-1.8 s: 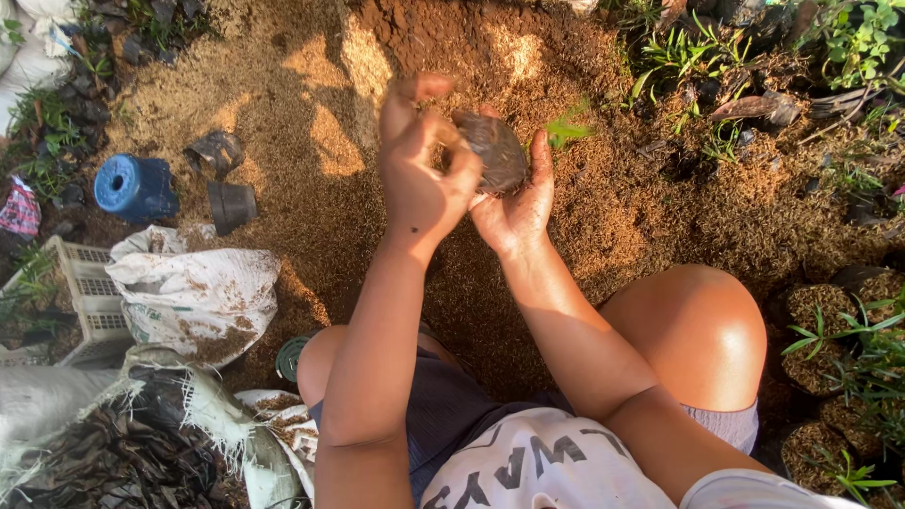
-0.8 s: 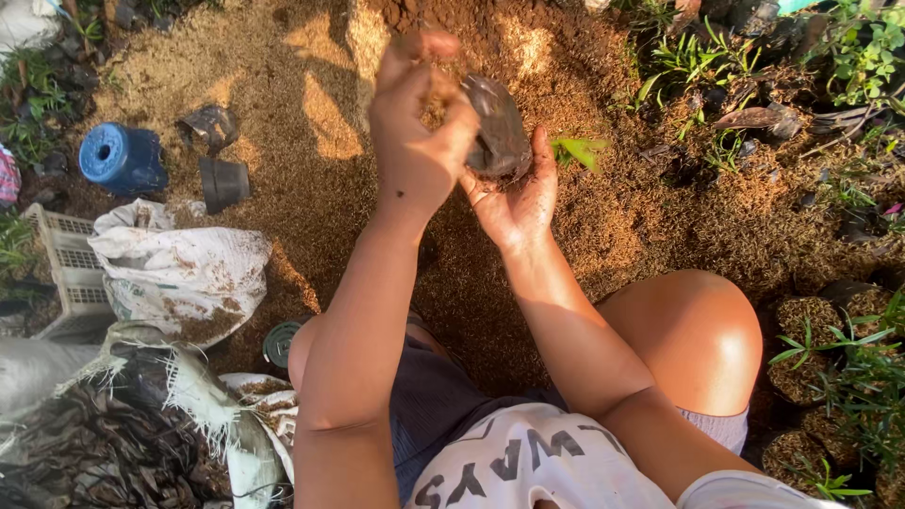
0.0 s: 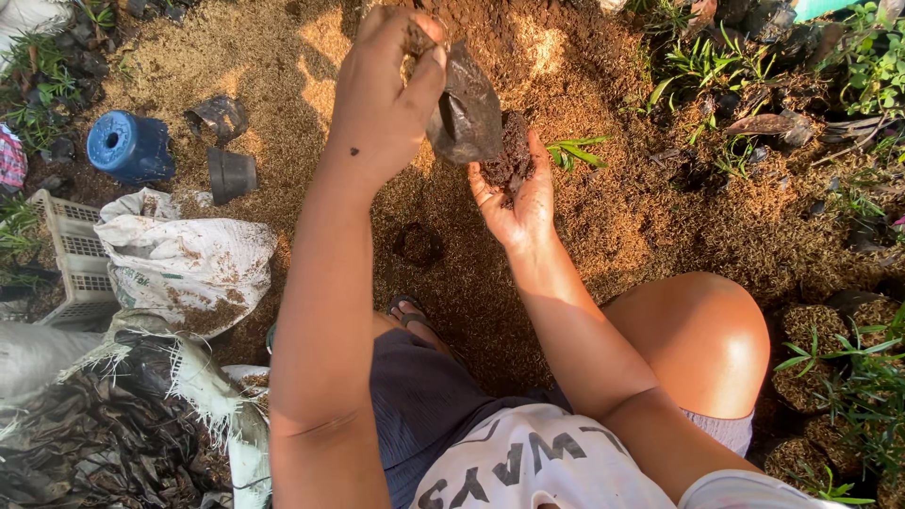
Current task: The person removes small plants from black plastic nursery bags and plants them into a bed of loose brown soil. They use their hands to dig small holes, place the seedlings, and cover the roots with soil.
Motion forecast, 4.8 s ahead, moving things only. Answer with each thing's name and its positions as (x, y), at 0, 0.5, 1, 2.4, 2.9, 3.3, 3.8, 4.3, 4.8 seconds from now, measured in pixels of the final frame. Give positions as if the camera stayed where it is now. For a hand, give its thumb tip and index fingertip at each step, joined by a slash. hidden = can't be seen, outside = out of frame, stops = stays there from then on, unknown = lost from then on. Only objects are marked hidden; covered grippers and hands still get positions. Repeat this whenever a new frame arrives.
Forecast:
green seedling with root ball: (523, 156) (514, 155) (511, 161) (473, 231) (426, 247) (420, 253) (426, 250) (418, 246) (412, 259)
crumpled black plastic nursery bag: (465, 107) (439, 102) (328, 75) hidden hidden hidden hidden hidden hidden
open black nursery bag with potting mix: (419, 245) (419, 245) (419, 245) (419, 245) (438, 262) (427, 264) (438, 259) (440, 257) (439, 251)
left hand: (431, 65)/(434, 53) (423, 26)/outside (232, 8)/(234, 13) (378, 277)/(380, 264) (437, 266)/(437, 261) (430, 267)/(421, 253) (431, 260)/(424, 250) (436, 267)/(422, 253) (434, 260)/(421, 252)
right hand: (537, 131)/(504, 157) (520, 141)/(519, 141) (514, 150)/(503, 138) (462, 222)/(461, 229) (429, 251)/(439, 239) (426, 257)/(430, 244) (451, 267)/(433, 249) (453, 271)/(437, 245) (446, 250)/(435, 242)

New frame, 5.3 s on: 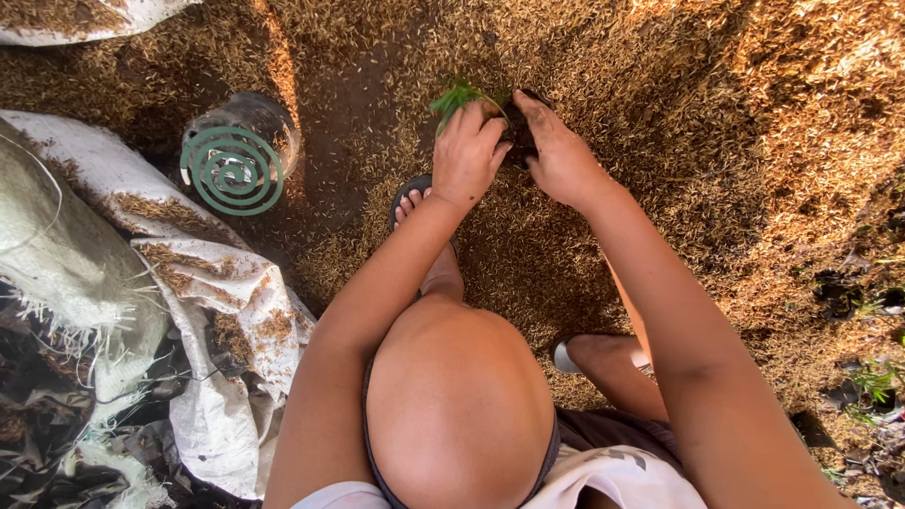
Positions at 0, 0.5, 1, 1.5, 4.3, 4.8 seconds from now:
green seedling with root ball: (472, 105) (489, 98) (497, 102) (507, 99) (556, 90) (556, 90)
open black nursery bag with potting mix: (519, 130) (521, 133) (526, 135) (526, 140) (562, 134) (562, 134)
left hand: (505, 149)/(500, 127) (507, 138)/(507, 133) (518, 150)/(512, 122) (530, 151)/(520, 122) (458, 174)/(448, 153) (532, 186)/(532, 169)
right hand: (531, 159)/(514, 93) (535, 135)/(535, 117) (567, 132)/(543, 117) (566, 148)/(554, 143) outside outside

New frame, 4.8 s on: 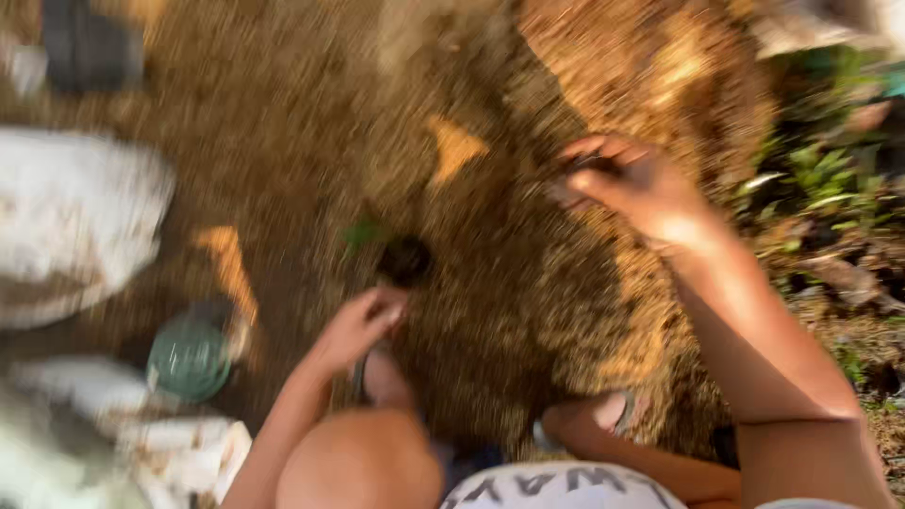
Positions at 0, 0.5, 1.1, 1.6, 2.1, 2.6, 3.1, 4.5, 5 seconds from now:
open black nursery bag with potting mix: (404, 262) (404, 262) (404, 262) (404, 262) (404, 262) (404, 262) (403, 282) (391, 282) (391, 282)
left hand: (396, 312)/(402, 299) (421, 281)/(414, 276) (414, 277)/(413, 272) (410, 281)/(400, 275) (426, 292)/(413, 279) (406, 289)/(397, 285) (396, 290)/(395, 273) (372, 332)/(373, 312) (397, 284)/(400, 269)
right hand: (589, 175)/(588, 160) (424, 276)/(423, 265) (427, 277)/(420, 260) (429, 276)/(426, 262) (428, 274)/(431, 273) (435, 267)/(433, 256) (429, 273)/(425, 264) outside (464, 236)/(451, 219)

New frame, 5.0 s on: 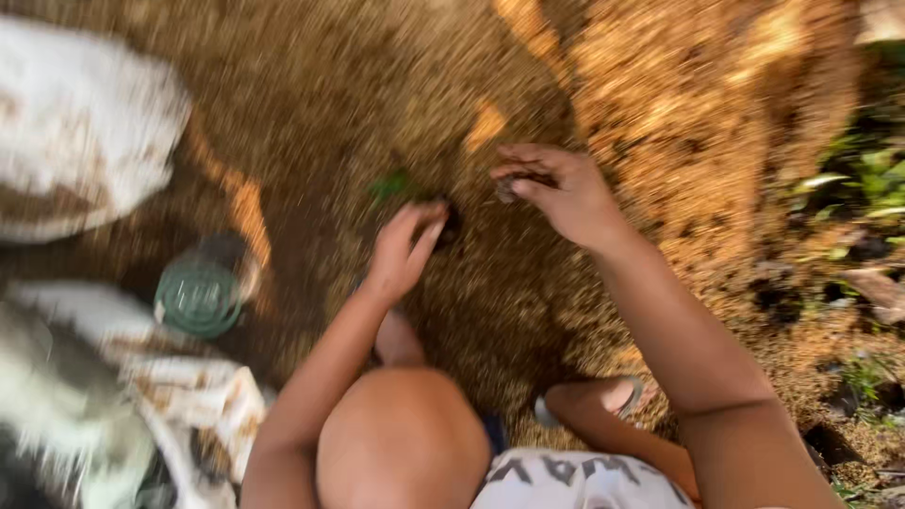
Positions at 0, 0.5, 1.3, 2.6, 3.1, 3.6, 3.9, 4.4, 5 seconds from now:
left hand: (436, 227)/(438, 211) (443, 226)/(438, 219) (429, 237)/(429, 221) (436, 264)/(437, 252) (415, 234)/(411, 219) (427, 248)/(421, 234) (420, 226)/(406, 211) (419, 216)/(416, 198) (421, 225)/(410, 227)
right hand: (519, 183)/(507, 162) (449, 222)/(449, 216) (484, 174)/(476, 150) (466, 204)/(462, 200) (512, 267)/(501, 251) (452, 236)/(450, 223) (459, 240)/(464, 229) (465, 208)/(469, 190) (460, 219)/(467, 205)

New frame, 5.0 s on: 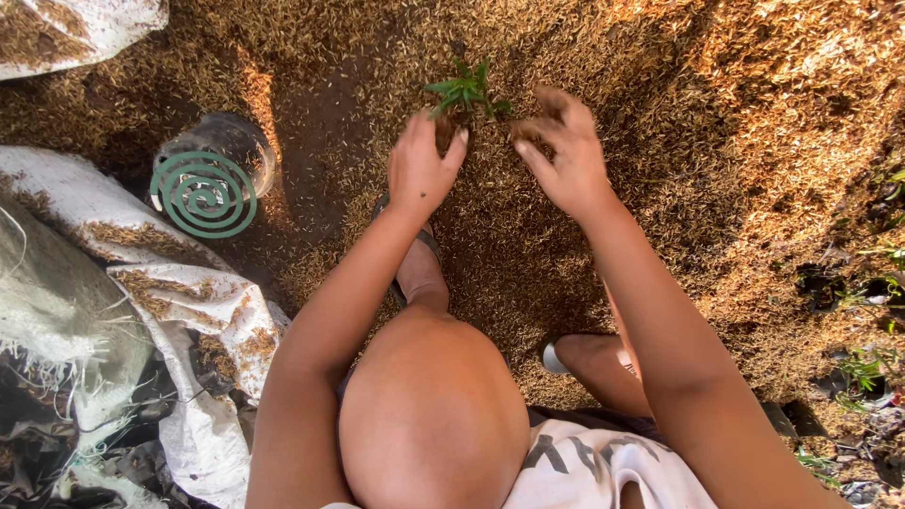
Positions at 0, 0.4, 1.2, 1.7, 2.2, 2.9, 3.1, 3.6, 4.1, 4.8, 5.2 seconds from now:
green seedling with root ball: (468, 93) (468, 93) (468, 93) (473, 93) (471, 101) (473, 109) (461, 100) (427, 117) (429, 113) (442, 104) (442, 104)
open black nursery bag with potting mix: (488, 144) (488, 150) (491, 140) (486, 137) (489, 145) (503, 148) (513, 145) (499, 166) (502, 157) (478, 147) (478, 147)
left hand: (462, 141)/(447, 140) (471, 164)/(461, 175) (476, 118)/(474, 107) (465, 135)/(459, 126) (466, 177)/(474, 175) (501, 193)/(504, 188) (521, 165)/(530, 151) (525, 147)/(525, 145) (517, 136)/(520, 132) (441, 190)/(441, 161) (453, 182)/(451, 159)
right hand: (520, 145)/(523, 128) (494, 201)/(493, 182) (508, 118)/(518, 138) (498, 171)/(483, 131) (515, 209)/(497, 178) (529, 201)/(520, 178) (538, 202)/(539, 178) (512, 193)/(511, 187) (524, 188)/(524, 191) (529, 202)/(525, 167) (512, 167)/(518, 132)

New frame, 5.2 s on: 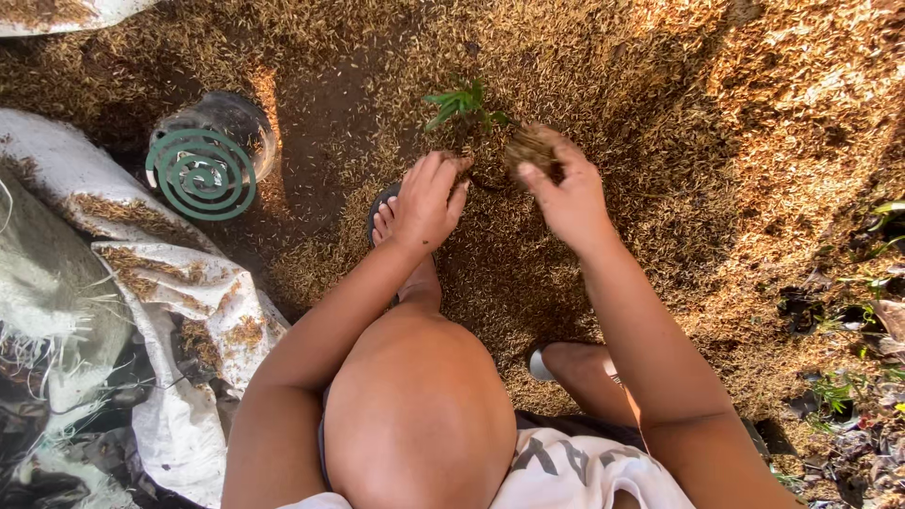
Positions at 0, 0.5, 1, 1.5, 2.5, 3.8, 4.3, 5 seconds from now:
green seedling with root ball: (464, 107) (464, 107) (484, 125) (467, 120) (467, 120) (452, 134) (467, 139) (464, 140)
left hand: (466, 183)/(466, 161) (461, 134)/(453, 114) (485, 138)/(496, 123) (470, 167)/(447, 175) (457, 138)/(449, 117) (478, 141)/(462, 122) (475, 160)/(464, 172) (462, 181)/(457, 165)
right hand: (526, 173)/(535, 139) (524, 142)/(526, 127) (525, 129)/(511, 101) (516, 193)/(513, 165) (512, 205)/(511, 175) (529, 133)/(533, 115) (483, 198)/(478, 161) (498, 181)/(546, 114)

